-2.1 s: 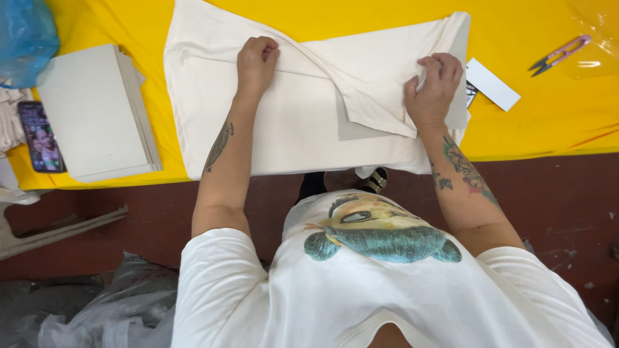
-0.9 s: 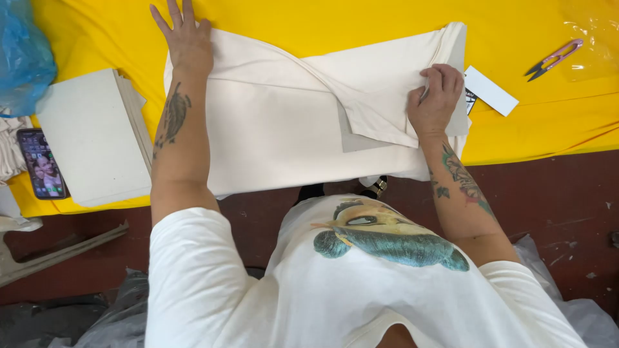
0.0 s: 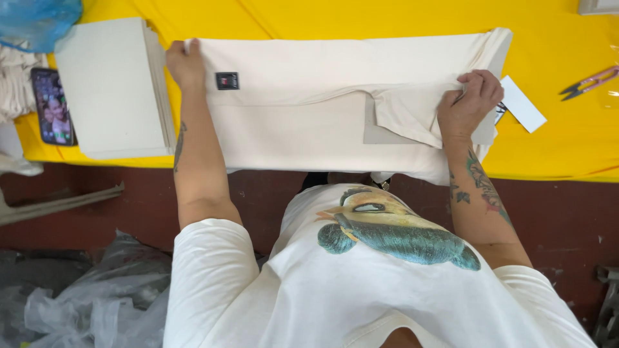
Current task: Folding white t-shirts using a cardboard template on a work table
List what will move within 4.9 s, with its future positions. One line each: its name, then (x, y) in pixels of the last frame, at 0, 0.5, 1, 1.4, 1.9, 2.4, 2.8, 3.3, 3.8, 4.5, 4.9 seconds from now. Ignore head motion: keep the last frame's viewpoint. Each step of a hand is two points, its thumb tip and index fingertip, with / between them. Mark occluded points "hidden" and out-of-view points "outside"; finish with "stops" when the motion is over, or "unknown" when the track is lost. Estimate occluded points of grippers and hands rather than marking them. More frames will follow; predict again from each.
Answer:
cream white t-shirt: (339, 104) (354, 107) (343, 116) (359, 122) (344, 118) (350, 121) (361, 128) (349, 113) (349, 118) (354, 100) (350, 103)
left hand: (191, 40)/(190, 51) (372, 40)/(376, 36) (493, 59)/(491, 51) (479, 73)/(494, 57) (415, 139)/(415, 136) (421, 152)/(423, 137) (422, 165)/(427, 164) (394, 196)/(377, 177) (392, 180)/(383, 169) (416, 93)/(431, 88) (443, 112)/(453, 96)
right hand: (462, 96)/(462, 83) (473, 98)/(484, 70) (464, 102)/(472, 81) (469, 89)/(487, 71) (448, 95)/(442, 81) (445, 99)/(463, 85) (437, 115)/(472, 89) (432, 117)/(457, 93) (432, 117)/(456, 95) (452, 124)/(461, 108) (461, 110)/(467, 99)

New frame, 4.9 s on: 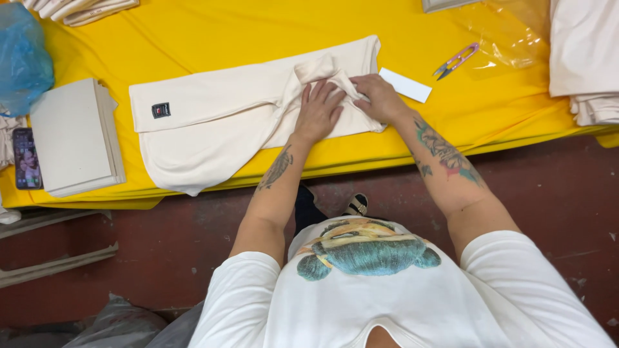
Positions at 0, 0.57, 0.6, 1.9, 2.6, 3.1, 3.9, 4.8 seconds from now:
cream white t-shirt: (256, 111) (251, 112) (251, 113) (246, 109) (240, 110) (237, 108) (239, 105) (244, 104)
left hand: (341, 108)/(345, 93) (340, 109)/(346, 91) (341, 110)/(346, 91) (155, 168)/(154, 156) (125, 155)/(132, 156) (116, 151)/(114, 143) (255, 117)/(252, 96) (259, 100)/(259, 92)
right hand: (352, 102)/(355, 93) (375, 120)/(379, 120) (376, 121)/(379, 120) (328, 93)/(334, 71) (338, 76)/(348, 72) (343, 67)/(350, 65) (338, 60)/(343, 61) (332, 60)/(338, 62)

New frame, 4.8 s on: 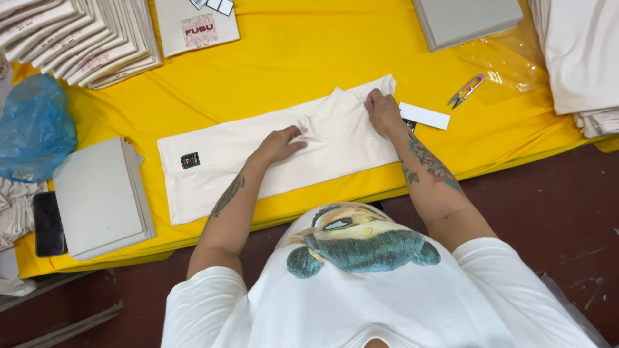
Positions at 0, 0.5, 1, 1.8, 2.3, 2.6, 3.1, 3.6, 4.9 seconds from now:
left hand: (302, 145)/(298, 137) (252, 169)/(251, 158) (197, 182)/(193, 174) (335, 112)/(324, 97) (352, 129)/(354, 125) (356, 116)/(353, 106) (360, 109)/(360, 106) (363, 127)/(364, 124) (189, 173)/(164, 167)
right hand: (366, 101)/(370, 102) (369, 116)/(373, 110) (370, 111)/(372, 108) (365, 106)/(367, 104) (366, 106)/(369, 106) (369, 105)/(371, 105) (369, 108)/(373, 108) (378, 108)/(376, 106) (303, 142)/(306, 126)

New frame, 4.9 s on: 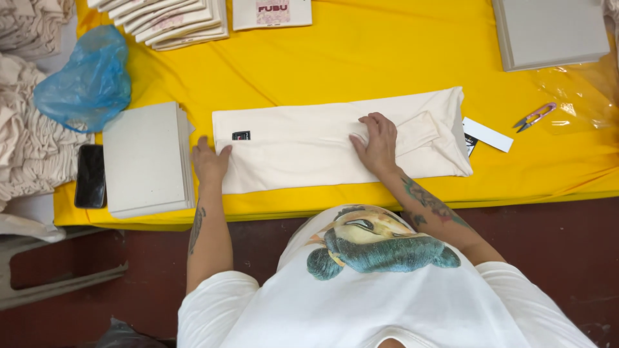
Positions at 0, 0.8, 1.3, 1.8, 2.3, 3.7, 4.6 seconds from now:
cream white t-shirt: (339, 142) (433, 115) (452, 117) (440, 127) (435, 125) (441, 113) (379, 135)
left hand: (230, 150)/(207, 140) (509, 97)/(501, 89) (456, 135)/(457, 117) (401, 177)/(414, 163) (399, 188)/(408, 174) (403, 105)/(395, 96) (322, 164)/(305, 143)
right hand: (353, 139)/(361, 123) (366, 181)/(369, 168) (448, 171)/(447, 164) (516, 144)/(525, 154) (510, 143)/(519, 139) (443, 143)/(453, 141) (437, 134)/(445, 135)

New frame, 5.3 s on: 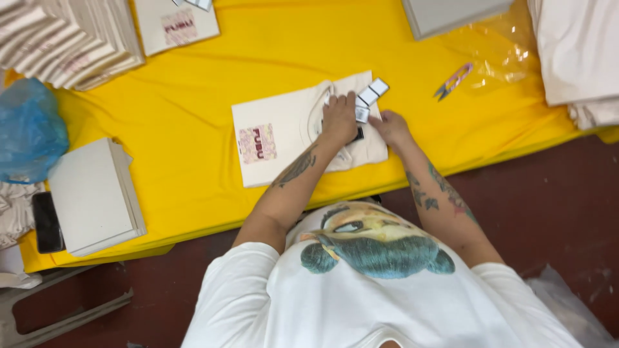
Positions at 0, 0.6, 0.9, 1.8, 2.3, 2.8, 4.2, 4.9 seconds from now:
cream white t-shirt: (308, 130) (297, 134) (298, 134) (287, 125) (295, 133) (290, 132) (291, 140) (294, 140)
left hand: (351, 119)/(353, 91) (330, 122)/(320, 118) (318, 120)/(317, 117) (331, 134)/(338, 127) (324, 82)/(330, 79) (326, 93)/(333, 84) (337, 93)/(341, 91) (334, 86)/(336, 88)
right hand: (368, 116)/(375, 119) (345, 119)/(340, 112) (335, 118)/(327, 115) (319, 129)/(317, 106) (315, 136)/(306, 103) (327, 124)/(327, 115) (337, 124)/(342, 106) (340, 120)/(337, 107)

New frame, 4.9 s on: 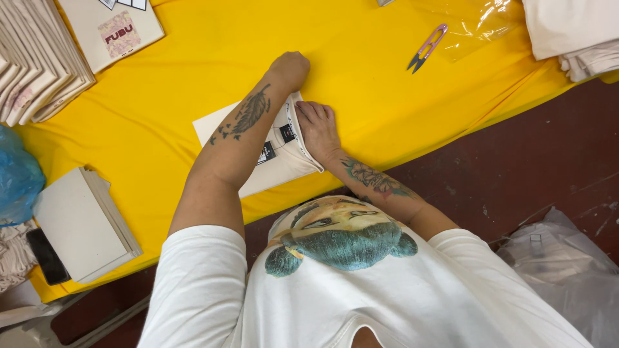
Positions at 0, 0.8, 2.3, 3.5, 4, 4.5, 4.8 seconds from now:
cream white t-shirt: (259, 145) (261, 143) (258, 137) (311, 106) (310, 109) (307, 107) (303, 107)
left hand: (295, 75)/(298, 76) (284, 73)/(286, 63) (314, 155)/(321, 150) (236, 118)/(232, 122) (261, 149)/(259, 143) (258, 154)/(255, 153) (293, 148)/(291, 142)
right hand: (300, 121)/(295, 106) (291, 115)/(288, 93) (326, 166)/(319, 160) (257, 20)/(266, 5) (289, 168)/(287, 144) (302, 121)/(301, 100) (309, 90)/(319, 64)

